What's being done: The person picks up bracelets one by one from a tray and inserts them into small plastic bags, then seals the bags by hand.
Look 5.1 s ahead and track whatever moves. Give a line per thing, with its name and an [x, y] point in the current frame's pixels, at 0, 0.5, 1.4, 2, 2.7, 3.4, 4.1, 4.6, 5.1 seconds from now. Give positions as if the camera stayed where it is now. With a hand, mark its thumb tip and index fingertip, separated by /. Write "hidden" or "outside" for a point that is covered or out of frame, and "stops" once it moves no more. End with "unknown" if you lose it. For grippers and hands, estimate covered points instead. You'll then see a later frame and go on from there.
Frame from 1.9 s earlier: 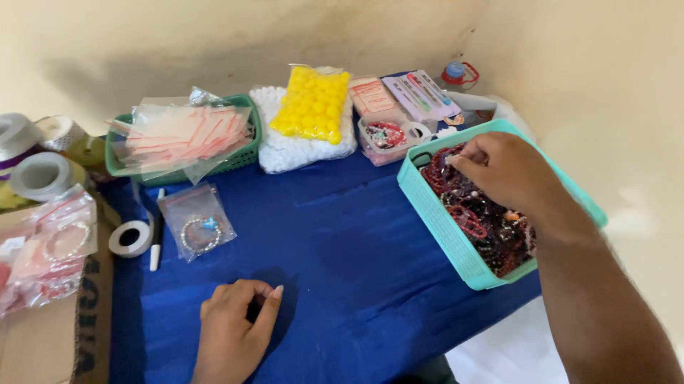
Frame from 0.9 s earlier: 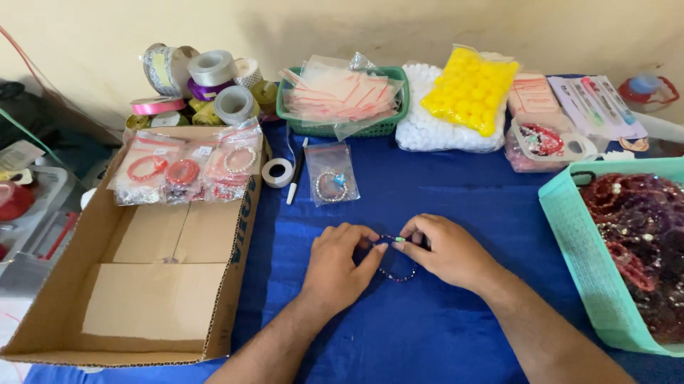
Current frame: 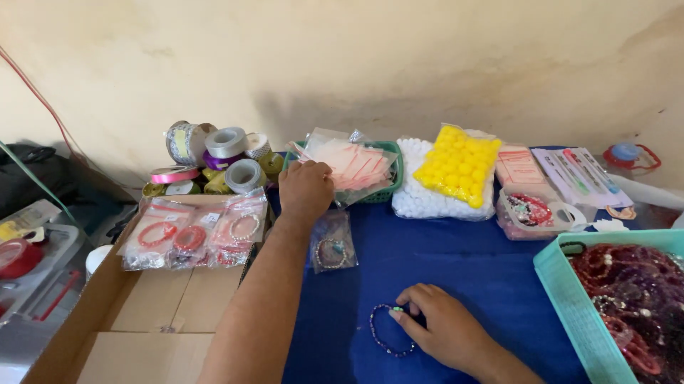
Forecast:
small clear zip bag: hidden [379, 198] [392, 327] [383, 319] [384, 319] [383, 321] [383, 321] [382, 321] [386, 313]
shallow cardboard box: [155, 304] [155, 304] [155, 304] [155, 304] [149, 314] [144, 312] [131, 316] [133, 314] [140, 312]
left hand: [327, 181]/[328, 174] [376, 203]/[375, 197] [387, 334]/[389, 322] [291, 310]/[269, 304] [230, 285]/[222, 280] [232, 285]/[223, 279] [224, 287]/[212, 281] [230, 281]/[215, 278] [376, 342]/[348, 283]
right hand: [396, 317]/[401, 305] [405, 304]/[409, 287] [395, 319]/[393, 310] [399, 306]/[399, 307] [400, 308]/[400, 308] [398, 308]/[398, 310] [399, 309]/[399, 309] [397, 309]/[397, 308] [403, 301]/[402, 302]

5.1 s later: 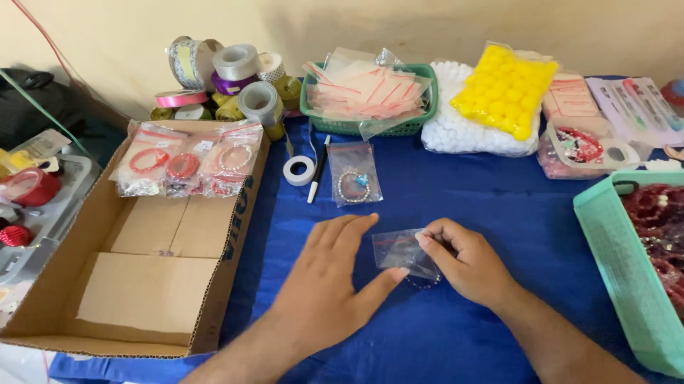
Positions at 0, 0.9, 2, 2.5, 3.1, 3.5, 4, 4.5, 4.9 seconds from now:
purple beaded bracelet with green charm: [420, 271] [420, 271] [430, 227] [429, 225] [429, 225] [429, 225] [432, 234] [439, 221] [425, 246]
small clear zip bag: [404, 253] [404, 245] [414, 268] [408, 271] [407, 266] [404, 269] [406, 277] [406, 276] [416, 276]
left hand: [396, 275]/[368, 215] [395, 227]/[394, 229] [404, 241]/[413, 242] [410, 245]/[400, 251] [420, 259]/[409, 232] [407, 249]/[408, 254] [413, 254]/[413, 261] [414, 255]/[415, 259] [420, 263]/[423, 254]
right hand: [423, 242]/[420, 243] [432, 266]/[434, 236] [438, 238]/[439, 221] [433, 248]/[439, 242] [433, 242]/[438, 236] [443, 243]/[451, 209] [440, 249]/[446, 228] [459, 221]/[453, 219] [444, 242]/[435, 240]

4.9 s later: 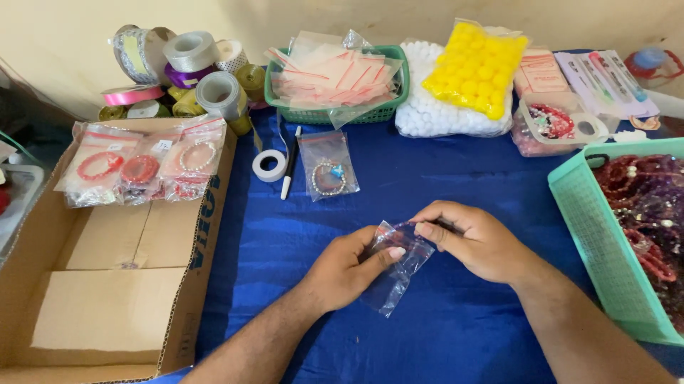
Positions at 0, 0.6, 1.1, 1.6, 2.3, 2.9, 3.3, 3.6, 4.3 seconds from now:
purple beaded bracelet with green charm: [403, 237] [404, 247] [392, 263] [390, 265] [385, 270] [402, 278] [400, 282] [399, 279] [381, 259]
small clear zip bag: [395, 268] [398, 273] [394, 267] [393, 253] [388, 258] [403, 269] [401, 271] [400, 267] [383, 246]
left hand: [399, 255]/[402, 245] [400, 257]/[406, 247] [397, 251]/[404, 242] [380, 229]/[402, 225] [372, 226]/[385, 227] [389, 240]/[397, 232] [384, 239]/[391, 241] [383, 234]/[388, 239] [358, 212]/[370, 216]
right hand: [422, 231]/[413, 229] [430, 228]/[415, 195] [421, 242]/[415, 234] [416, 236]/[418, 233] [413, 235]/[418, 242] [404, 238]/[402, 240] [404, 241]/[401, 242] [414, 238]/[410, 242] [404, 260]/[393, 234]

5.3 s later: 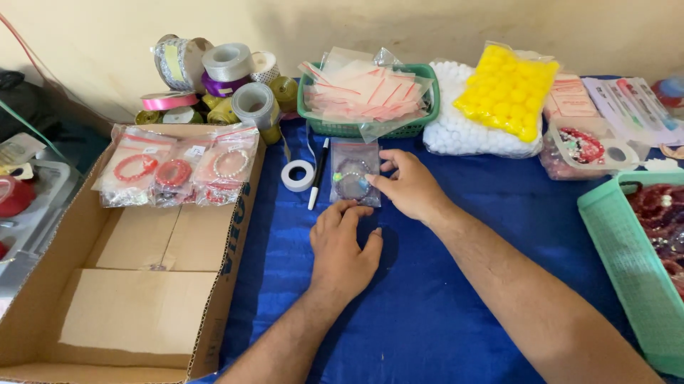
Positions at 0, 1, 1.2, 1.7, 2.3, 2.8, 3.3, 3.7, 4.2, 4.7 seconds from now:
black beaded bracelet: hidden hidden hidden hidden outside [440, 244] [427, 251] [424, 259] [413, 254] [404, 267]
left hand: [377, 233]/[367, 211] [419, 284]/[421, 271] [418, 285]/[420, 272] [419, 285]/[420, 272] [429, 284]/[431, 268] [418, 266]/[418, 251] [411, 273]/[424, 258] [410, 263]/[416, 247] [411, 256]/[409, 233] [410, 255]/[398, 244]
right hand: [370, 180]/[382, 155] outside outside outside outside [461, 235]/[457, 224] [436, 239]/[427, 229] [427, 248]/[418, 237] [423, 255]/[411, 245] [421, 265]/[415, 242]

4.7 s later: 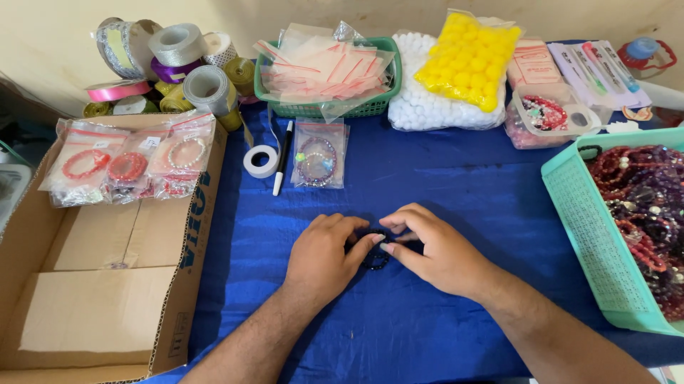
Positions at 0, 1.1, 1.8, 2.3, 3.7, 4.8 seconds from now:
black beaded bracelet: [373, 252] [377, 235] [376, 238] [375, 240] [380, 230] [380, 230]
left hand: [377, 239]/[365, 229] [372, 244]/[366, 223] [373, 255]/[367, 224] [367, 242]/[357, 232] [315, 77]/[315, 71] [297, 78]/[301, 77]
right hand: [389, 248]/[383, 225] [389, 258]/[393, 244] [388, 257]/[392, 246] [389, 260]/[382, 225] [386, 257]/[381, 227] [387, 248]/[383, 217]

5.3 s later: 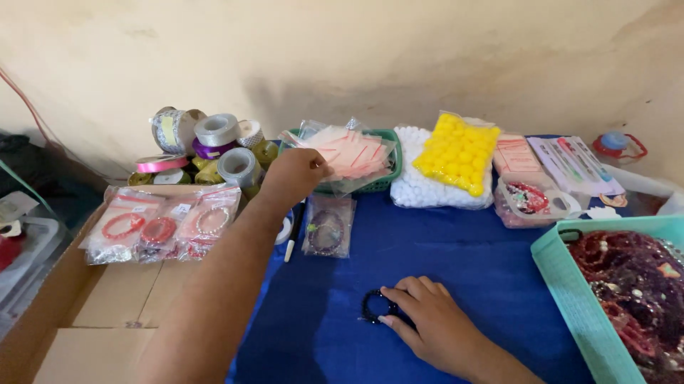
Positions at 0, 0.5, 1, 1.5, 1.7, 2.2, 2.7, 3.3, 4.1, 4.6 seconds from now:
black beaded bracelet: [379, 306] [379, 306] [379, 306] [379, 306] [379, 306] [379, 306] [379, 306] [379, 306] [400, 303] [392, 310]
small clear zip bag: [325, 160] [311, 158] [404, 307] [376, 344] [377, 342] [386, 339] [370, 341] [364, 318] [381, 344] [379, 337]
left hand: [329, 172]/[320, 170] [315, 146]/[307, 143] [399, 313]/[400, 299] [381, 315]/[375, 291] [380, 315]/[376, 286] [375, 304]/[380, 284] [375, 301]/[370, 282] [362, 288]/[355, 265] [383, 322]/[380, 278] [382, 315]/[374, 274]
right hand: [387, 324]/[385, 294] [388, 325]/[386, 295] [400, 330]/[383, 298] [401, 298]/[390, 297] [393, 306]/[392, 308] [392, 298]/[397, 306] [397, 297]/[398, 301] [394, 316]/[392, 296] [412, 285]/[404, 274] [409, 292]/[404, 277]

